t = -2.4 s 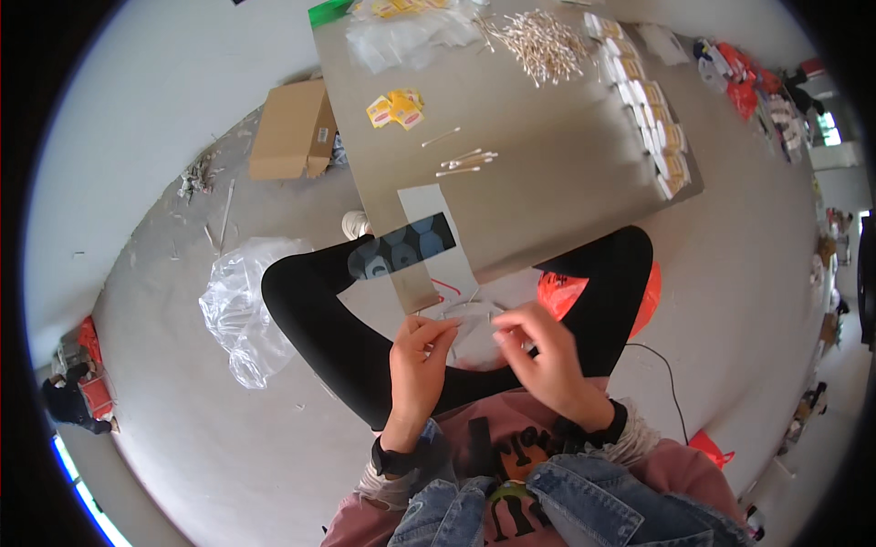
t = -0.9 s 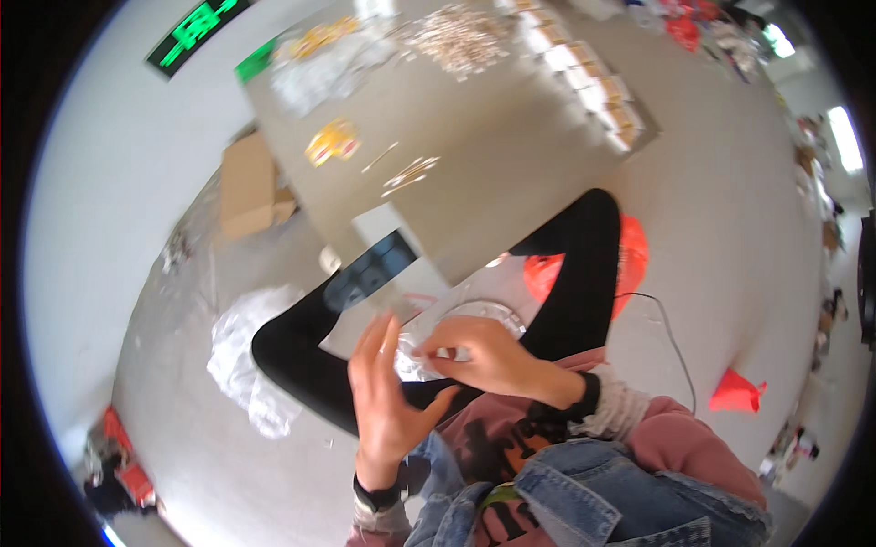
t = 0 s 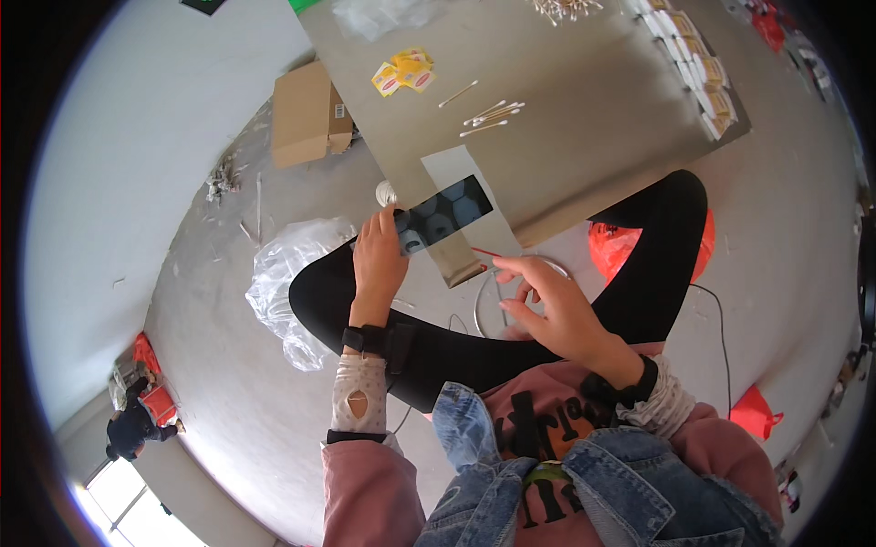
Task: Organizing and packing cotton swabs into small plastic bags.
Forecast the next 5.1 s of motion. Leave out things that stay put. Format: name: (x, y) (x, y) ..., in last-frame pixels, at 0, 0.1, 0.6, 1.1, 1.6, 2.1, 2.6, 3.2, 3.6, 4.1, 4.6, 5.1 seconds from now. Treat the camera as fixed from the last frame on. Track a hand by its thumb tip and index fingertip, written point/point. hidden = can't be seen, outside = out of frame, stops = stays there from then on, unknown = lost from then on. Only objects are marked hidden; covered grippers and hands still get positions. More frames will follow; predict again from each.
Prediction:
bunch of cotton swabs: (491, 118) (491, 118) (491, 118) (491, 118) (491, 118) (497, 118) (512, 123) (511, 141) (510, 129) (518, 134) (512, 126) (522, 137)
left hand: (396, 242)/(391, 210) (402, 240)/(399, 192) (413, 251)/(409, 185) (438, 250)/(414, 180) (436, 237)/(415, 174) (494, 131)/(476, 102) (504, 136)/(503, 123) (508, 156)/(504, 139) (507, 140)/(494, 105) (512, 157)/(507, 132) (516, 150)/(483, 89) (537, 153)/(492, 111)
right hand: (508, 307)/(498, 260) (512, 304)/(504, 257) (520, 300)/(516, 256) (517, 304)/(508, 257) (539, 249)/(531, 208) (506, 101)/(500, 64) (553, 26)/(554, 23) (520, 103)/(511, 86) (549, 18)/(557, 8) (532, 113)/(524, 112) (539, 107)/(524, 101) (512, 83)/(508, 80)

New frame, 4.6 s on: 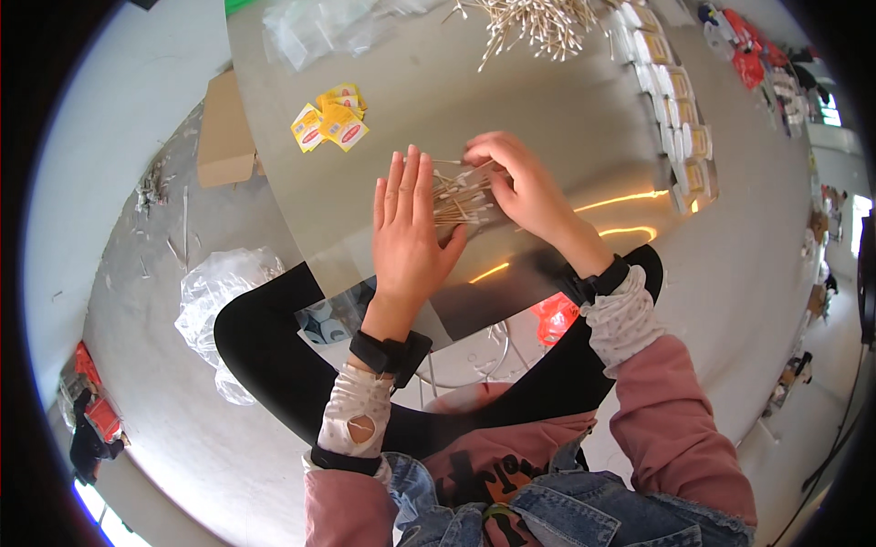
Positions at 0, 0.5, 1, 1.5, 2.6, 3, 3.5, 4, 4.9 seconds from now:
bunch of cotton swabs: (456, 200) (465, 207) (441, 225) (442, 227) (455, 182) (456, 198) (462, 206) (468, 214) (447, 203)
left hand: (457, 223)/(426, 154) (481, 224)/(435, 173) (466, 252)/(392, 214) (482, 263)/(418, 218) (489, 202)/(432, 150) (474, 231)/(406, 162) unknown
right hand: (491, 175)/(474, 170) (464, 140)/(459, 133) (448, 172)/(444, 163) (436, 174)/(433, 169) (669, 250)/(680, 232) (498, 178)/(486, 159) (525, 152)/(524, 152) (504, 173)/(495, 167) (517, 228)/(514, 215)

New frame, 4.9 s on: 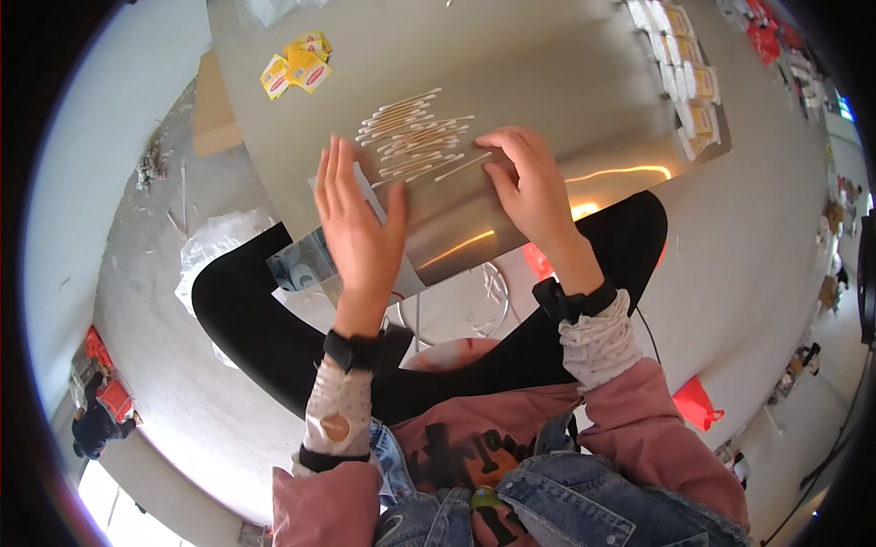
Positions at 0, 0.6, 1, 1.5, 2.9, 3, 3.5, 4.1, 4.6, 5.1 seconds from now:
bunch of cotton swabs: (415, 137) (406, 144) (419, 160) hidden (436, 203) (438, 206) (442, 195) (446, 197) (430, 202) (432, 203)
left hand: (404, 181)/(352, 137) (369, 166)/(345, 143) (443, 198)/(396, 156) unknown
right hand: (496, 163)/(490, 147) (448, 167)/(434, 154) (449, 157)/(436, 139) (433, 138)/(427, 137) (442, 190)/(441, 183) (432, 193)/(434, 183) (441, 177)/(443, 166) (591, 178)/(596, 159) (571, 221)/(592, 185) (463, 193)/(472, 159)

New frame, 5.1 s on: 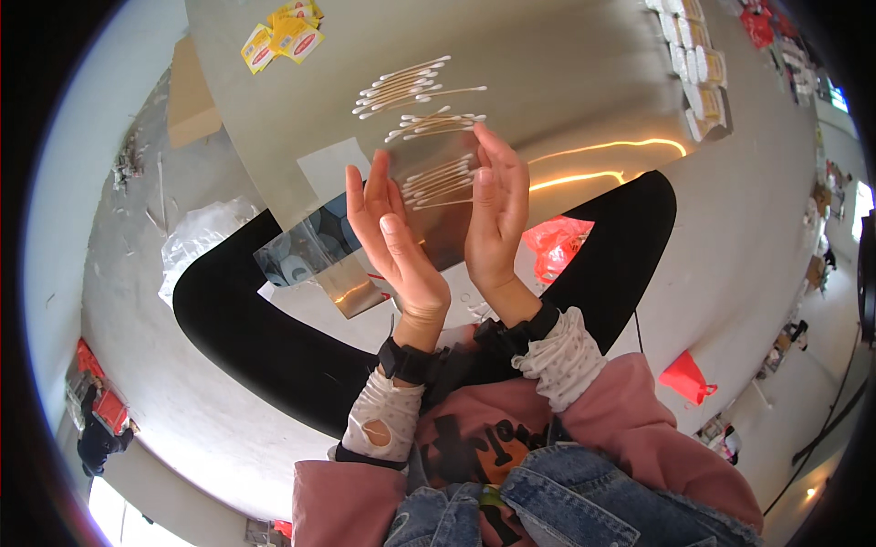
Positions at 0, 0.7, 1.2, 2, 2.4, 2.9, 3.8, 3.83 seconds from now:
left hand: (383, 210)/(353, 161) (397, 159)/(388, 130) (381, 133)/(380, 120) (406, 153)/(400, 150) (358, 157)/(352, 159) (471, 197)/(420, 129) (359, 175)/(334, 138) (365, 172)/(342, 132)
right hand: (475, 171)/(482, 134) (467, 124)/(463, 120) (465, 136)/(459, 135) (462, 134)/(457, 131) (461, 135)/(456, 134) (476, 126)/(468, 115) (497, 146)/(478, 112) (493, 146)/(474, 111)

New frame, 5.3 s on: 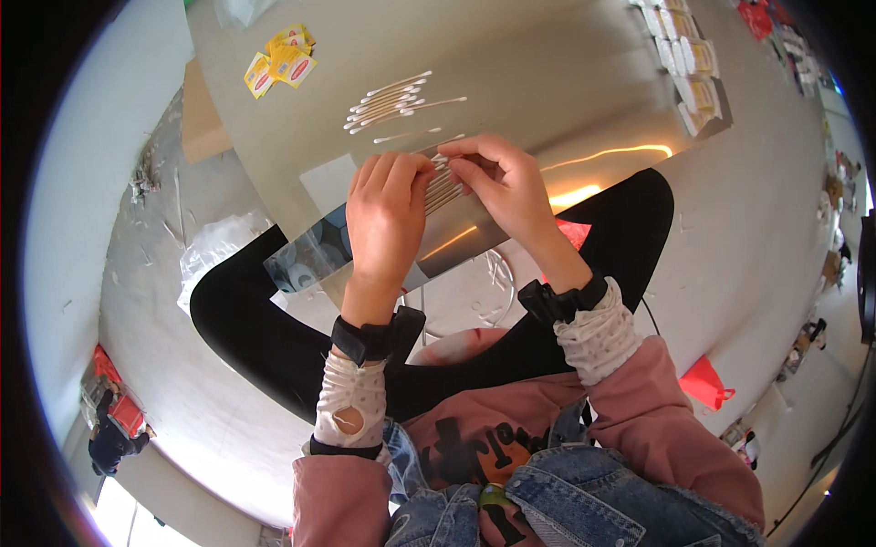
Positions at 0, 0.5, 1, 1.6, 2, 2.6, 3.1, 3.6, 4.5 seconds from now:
bunch of cotton swabs: (441, 185) (430, 188) (433, 183) (438, 164) (446, 176) hidden hidden (441, 173) (423, 182)
left hand: (426, 173)/(422, 170) (398, 158)/(392, 146) (399, 182)/(404, 156) (476, 189)/(409, 129) (484, 198)/(419, 133) unknown
right hand: (454, 161)/(443, 148) (504, 135)/(490, 125) (688, 250)/(691, 240) (460, 147)/(455, 132) (454, 150)/(439, 141) (458, 155)/(442, 148) (457, 155)/(439, 143) (687, 201)/(689, 189) (480, 122)/(452, 100)

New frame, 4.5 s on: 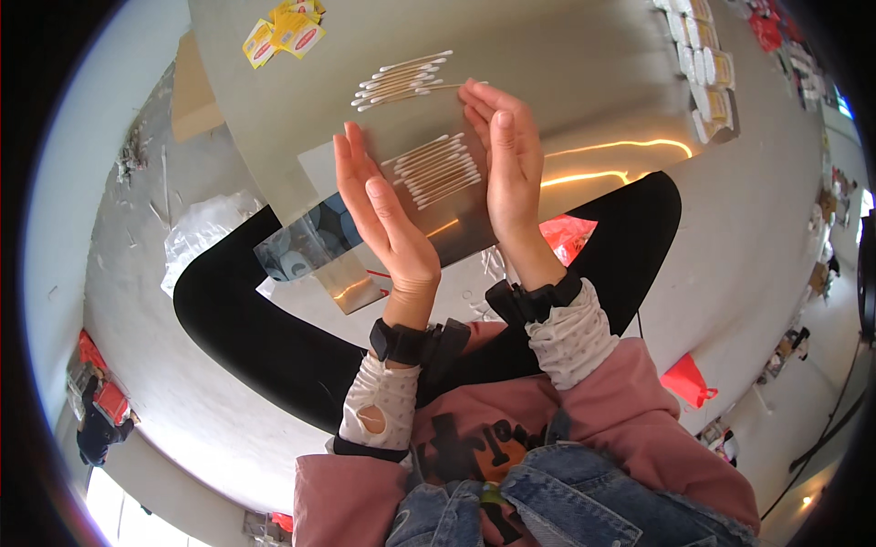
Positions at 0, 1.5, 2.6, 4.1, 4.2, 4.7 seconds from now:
bunch of cotton swabs: (435, 171) (449, 172) hidden (449, 173) stops
left hand: (370, 177)/(339, 136) (485, 199)/(420, 135) unknown
right hand: (503, 112)/(471, 86) (494, 173)/(488, 187) (501, 164)/(482, 169) (489, 157)/(470, 147) (489, 156)/(470, 148) (502, 97)/(500, 75)

